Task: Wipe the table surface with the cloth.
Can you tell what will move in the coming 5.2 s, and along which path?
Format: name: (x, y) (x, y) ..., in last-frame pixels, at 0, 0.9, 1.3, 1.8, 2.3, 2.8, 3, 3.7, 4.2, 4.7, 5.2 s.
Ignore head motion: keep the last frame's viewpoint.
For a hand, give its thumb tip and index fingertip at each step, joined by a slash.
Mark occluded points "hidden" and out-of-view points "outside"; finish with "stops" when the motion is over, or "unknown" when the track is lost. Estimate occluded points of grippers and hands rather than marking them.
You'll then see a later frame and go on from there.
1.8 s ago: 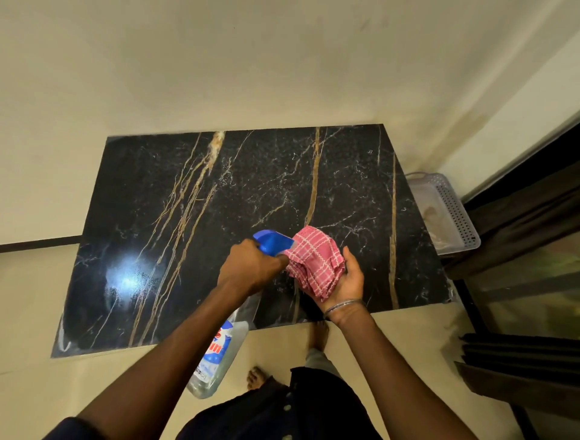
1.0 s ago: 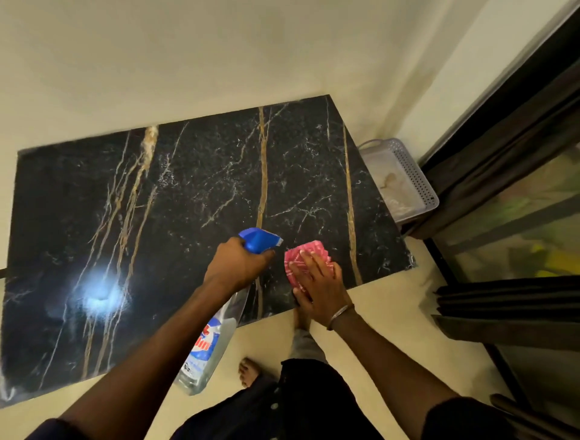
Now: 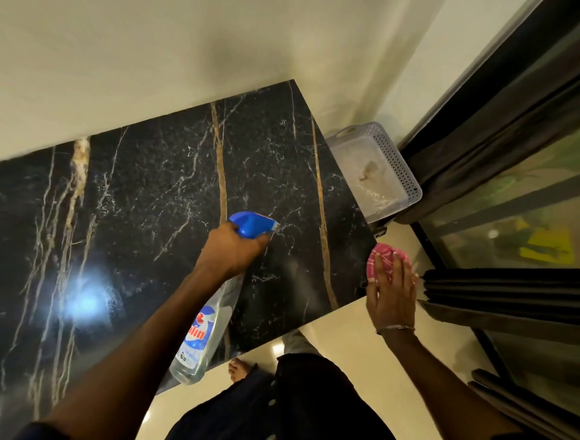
clear spray bottle with blue nozzle: (215, 307) (235, 249) (239, 238) (246, 224) (243, 196) (233, 194) (224, 186) (136, 181) outside outside (13, 243)
pink checkered cloth: (388, 265) (312, 134) (372, 257) (341, 193) (295, 106) (307, 126) (309, 128) (199, 110) (71, 144) outside (72, 150)
left hand: (266, 235)/(250, 231) (262, 177)/(243, 179) (272, 170)/(253, 169) (282, 157)/(260, 165) (267, 133)/(248, 136) (260, 131)/(246, 132) (252, 126)/(241, 125) (163, 116)/(150, 121) outside outside (32, 165)/(33, 175)
right hand: (375, 281)/(383, 261) (306, 154)/(299, 135) (368, 284)/(357, 260) (335, 217)/(326, 193) (288, 125)/(282, 106) (298, 146)/(293, 126) (298, 146)/(294, 126) (185, 130)/(183, 110) (57, 165)/(53, 140) outside (54, 186)/(57, 172)

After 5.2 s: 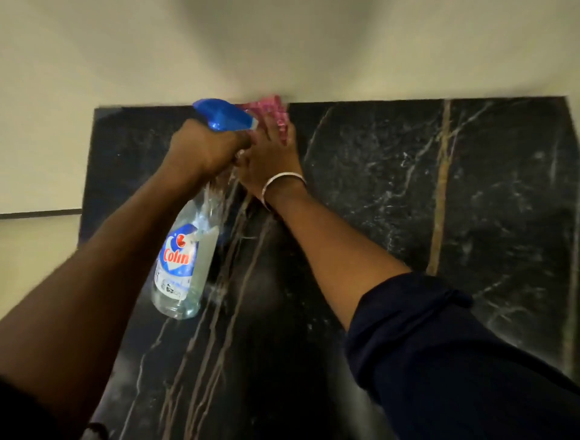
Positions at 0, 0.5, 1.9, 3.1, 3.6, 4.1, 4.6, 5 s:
clear spray bottle with blue nozzle: (196, 224) (372, 224) (66, 384) outside outside outside outside outside
pink checkered cloth: (269, 117) (542, 123) (82, 191) (105, 305) (121, 178) (115, 399) (270, 404) (457, 415)
left hand: (252, 133)/(234, 142) (442, 156)/(423, 157) (65, 282)/(59, 289) (77, 376)/(82, 386) (78, 354)/(84, 360) (62, 424)/(60, 437) (187, 436)/(175, 436) (285, 406)/(272, 401)
right hand: (239, 157)/(240, 137) (511, 141)/(518, 113) (88, 230)/(63, 205) (128, 343)/(103, 325) (121, 211)/(102, 182) outside/(76, 431) outside/(242, 408) (423, 439)/(432, 395)

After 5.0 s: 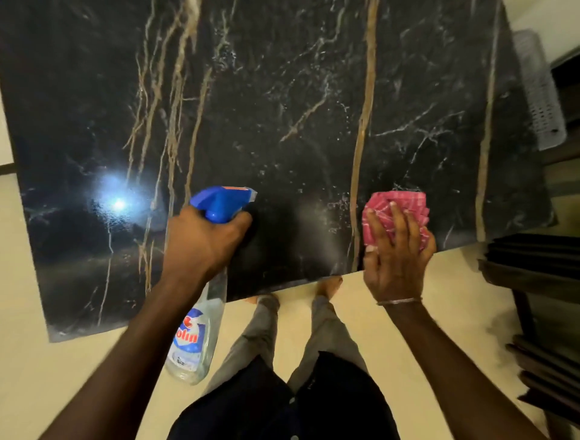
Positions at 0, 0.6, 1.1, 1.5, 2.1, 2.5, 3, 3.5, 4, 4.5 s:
clear spray bottle with blue nozzle: (205, 295) (235, 272) (299, 255) (227, 252) (44, 252) (139, 173) (157, 111) (126, 96) (176, 101) (104, 207)
pink checkered cloth: (396, 219) (269, 239) (463, 202) (458, 154) (123, 191) (437, 103) (293, 72) (187, 55) (475, 24) (245, 161)
left hand: (242, 213)/(230, 212) (271, 188)/(248, 177) (340, 176)/(317, 166) (261, 160)/(238, 163) (47, 141)/(43, 154) (168, 68)/(146, 69) outside/(146, 4) outside outside (104, 66)/(85, 73)
right hand: (372, 245)/(376, 211) (222, 292)/(234, 246) (437, 228)/(441, 192) (425, 169)/(436, 139) (132, 242)/(105, 214) (415, 131)/(417, 106) (263, 102)/(268, 67) (189, 105)/(172, 79) (440, 48)/(451, 20) (243, 217)/(221, 178)

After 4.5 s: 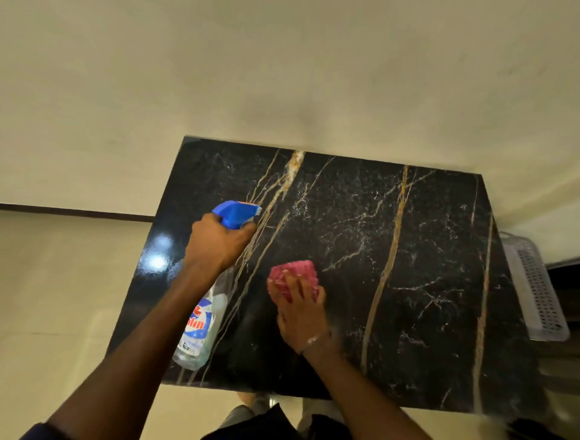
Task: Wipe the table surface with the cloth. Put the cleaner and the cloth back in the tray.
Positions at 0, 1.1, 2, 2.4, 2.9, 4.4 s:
clear spray bottle with blue nozzle: (211, 292) (221, 220) (327, 163) (544, 198) outside (543, 280)
pink checkered cloth: (294, 279) (392, 122) (466, 91) outside outside (524, 284)
left hand: (250, 222)/(235, 218) (280, 107)/(269, 116) (419, 13)/(379, 64) outside outside (554, 285)/(553, 272)
right hand: (279, 321)/(273, 286) (388, 138)/(391, 104) (452, 114)/(474, 59) outside outside (511, 302)/(506, 281)

